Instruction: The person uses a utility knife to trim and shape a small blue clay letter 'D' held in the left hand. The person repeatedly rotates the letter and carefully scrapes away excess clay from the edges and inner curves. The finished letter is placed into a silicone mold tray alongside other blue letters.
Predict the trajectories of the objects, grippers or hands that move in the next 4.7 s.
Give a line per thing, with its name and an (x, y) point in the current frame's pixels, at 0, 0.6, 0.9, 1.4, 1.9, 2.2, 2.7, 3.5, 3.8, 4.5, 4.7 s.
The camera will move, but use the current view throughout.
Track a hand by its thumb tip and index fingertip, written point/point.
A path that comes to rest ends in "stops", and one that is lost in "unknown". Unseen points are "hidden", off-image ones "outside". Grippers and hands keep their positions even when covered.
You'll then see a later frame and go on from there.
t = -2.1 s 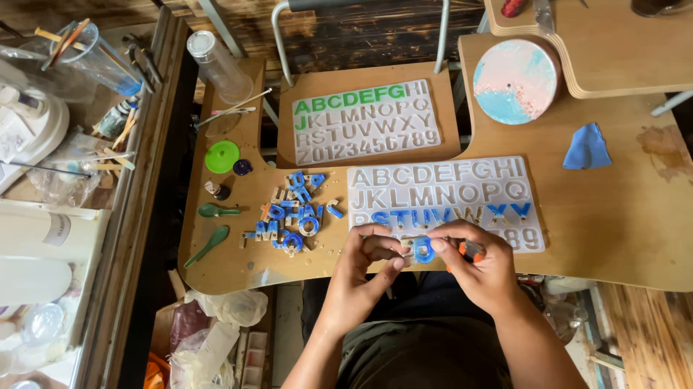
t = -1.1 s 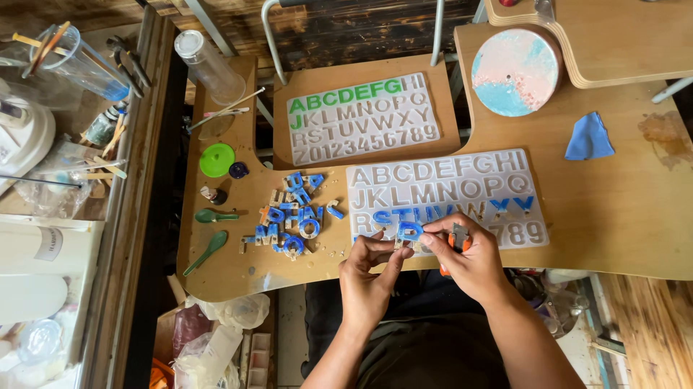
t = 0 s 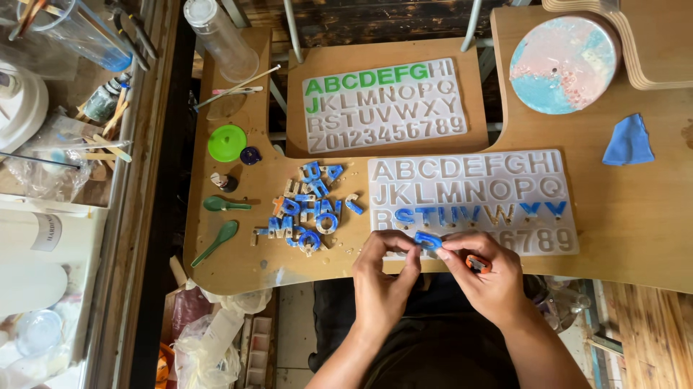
blue letter R: (428, 243) (365, 224) (339, 216) (300, 204) stops
blue letter S: (404, 217) (404, 217) (404, 217) (404, 217) (404, 217) (421, 220) (424, 220) (421, 221) (426, 221) stops
orange utility knife: (478, 264) (532, 249) (617, 200) (638, 206) stops
silicone alphabet mold with blue letters: (472, 203) (472, 203) (472, 203) (472, 203) (484, 195) (488, 200) stops
left hand: (417, 250)/(413, 250) (310, 213)/(301, 206) (334, 210)/(333, 210) (395, 216)/(371, 220) (407, 210)/(386, 206) (414, 205)/(397, 200) (415, 216)/(402, 197) (400, 230)/(394, 203) (430, 209)/(419, 223) (424, 205)/(420, 217) (423, 207)/(422, 215)
right hand: (441, 254)/(447, 246) (540, 239)/(531, 232) (601, 203)/(625, 194) (550, 217)/(551, 209) (416, 239)/(422, 216) (422, 238)/(425, 207) (421, 236)/(421, 204) (422, 236)/(421, 209) (422, 234)/(427, 207) (424, 236)/(429, 210) (422, 237)/(428, 214)

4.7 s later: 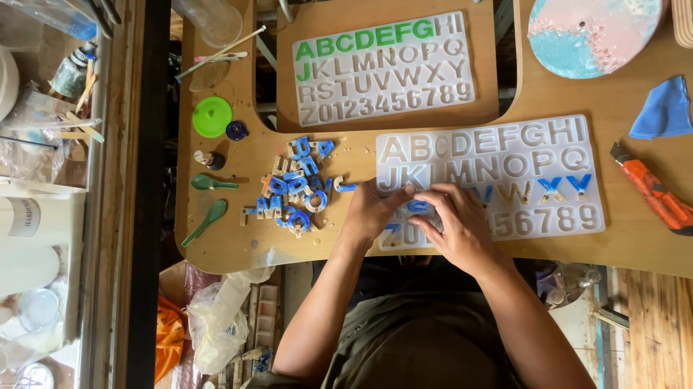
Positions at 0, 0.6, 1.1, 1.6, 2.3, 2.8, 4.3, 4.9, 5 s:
left hand: (413, 187)/(412, 195) (410, 187)/(404, 199) (414, 203)/(416, 199) stops
right hand: (412, 219)/(419, 195) (418, 220)/(419, 186) (429, 208)/(427, 197) (431, 206)/(427, 197) (426, 211)/(429, 210) (428, 209)/(430, 211) (414, 221)/(415, 192) stops

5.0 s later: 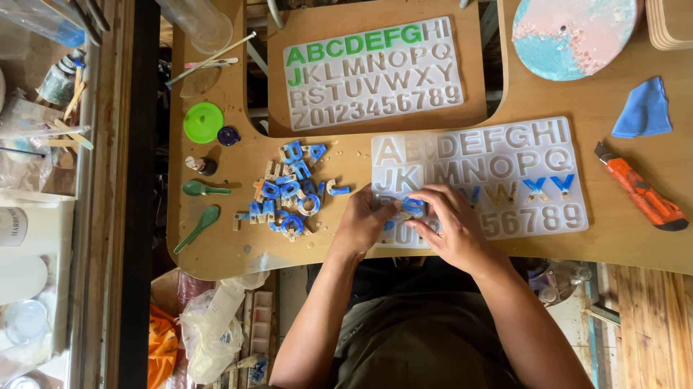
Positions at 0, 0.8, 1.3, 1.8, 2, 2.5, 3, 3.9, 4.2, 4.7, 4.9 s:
blue letter S: (412, 206) (408, 203) (407, 205) (405, 210) (407, 212) (425, 219) (449, 272) (437, 241) (425, 234) (433, 252) (430, 244)
left hand: (402, 202)/(404, 197) (399, 208)/(405, 205) (396, 212)/(400, 199) (393, 211)/(396, 204) (395, 207)/(400, 200) (395, 208)/(386, 200) (411, 264)/(414, 244) (436, 260)/(435, 242) (422, 248)/(416, 235) (434, 265)/(431, 254) (427, 258)/(421, 247)
right hand: (407, 221)/(411, 196) (406, 221)/(413, 192) (403, 224)/(406, 192) (403, 224)/(403, 197) (406, 224)/(404, 200) (418, 237)/(429, 202) (435, 289)/(455, 251) (452, 244)/(462, 240) (458, 236)/(456, 230) (455, 252)/(455, 249) (457, 249)/(454, 242)

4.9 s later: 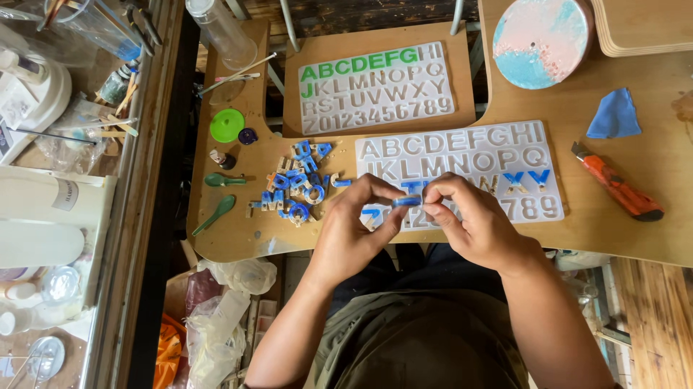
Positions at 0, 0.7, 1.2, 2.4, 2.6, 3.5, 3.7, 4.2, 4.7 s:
blue letter S: (407, 201) (420, 216) (430, 226) (397, 241) (399, 254) (398, 264) (398, 266) (399, 269) (397, 273)
orange utility knife: (616, 183) (616, 183) (616, 183) (601, 200) (497, 269) (446, 274) (446, 275) (445, 274) (448, 283)
left hand: (403, 209)/(398, 200) (416, 223)/(416, 208) (415, 234)/(422, 216) (388, 249)/(412, 244) (414, 282)/(415, 245) (418, 283)/(409, 253) (419, 289)/(408, 258) (418, 290)/(406, 258) (423, 298)/(406, 261)
right hand: (432, 207)/(429, 202) (444, 218)/(436, 215) (442, 228)/(433, 209) (610, 200)/(592, 179) (498, 291)/(488, 243) (439, 285)/(432, 246) (439, 290)/(432, 249) (438, 289)/(432, 247) (444, 300)/(431, 255)

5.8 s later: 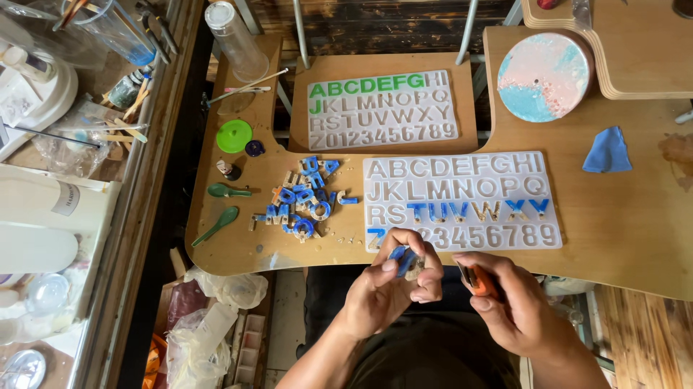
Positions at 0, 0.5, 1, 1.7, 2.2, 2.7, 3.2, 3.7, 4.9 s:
blue letter S: (406, 261) (423, 271) (434, 273) (424, 285) (424, 292) (420, 271) (408, 270) (422, 280) (448, 280)
orange utility knife: (480, 283) (498, 300) (482, 302) (470, 301) (462, 300) (460, 299) (476, 290) (492, 303) (496, 298)
left hand: (399, 265)/(419, 260) (413, 277)/(440, 266) (428, 294)/(465, 244) (440, 308)/(443, 277) (447, 315)/(438, 281) (441, 315)/(436, 282) (410, 281)/(431, 272) (406, 279)/(456, 270) (440, 293)/(449, 236)
right hand: (479, 295)/(463, 259) (456, 287)/(447, 260) (448, 276)/(446, 272) (464, 319)/(456, 275) (453, 318)/(451, 277) (449, 315)/(452, 275) (477, 307)/(456, 270) (453, 309)/(467, 267) (452, 302)/(463, 271)

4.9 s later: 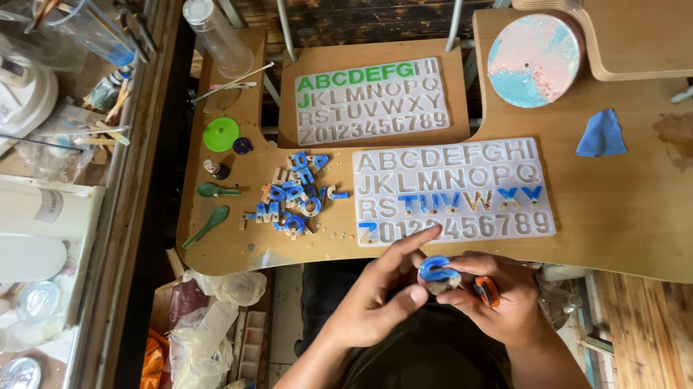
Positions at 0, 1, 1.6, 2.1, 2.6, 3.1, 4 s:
blue letter S: (439, 273) (425, 271) (433, 268) (439, 271) (442, 275) (447, 282) (436, 293)
orange utility knife: (486, 291) (483, 281) (485, 288) (489, 292) (491, 299) (499, 293) (471, 290)
left hand: (425, 289)/(436, 230) (436, 288)/(420, 251) (430, 281)/(423, 253) (435, 290)/(432, 252) (435, 299)/(420, 284) (432, 291)/(431, 269) (428, 315)/(445, 275)
right hand: (443, 295)/(453, 265) (450, 279)/(450, 262) (454, 279)/(455, 279) (459, 285)/(453, 288) (457, 288)/(455, 296) (468, 289)/(461, 283) (440, 298)/(438, 272)

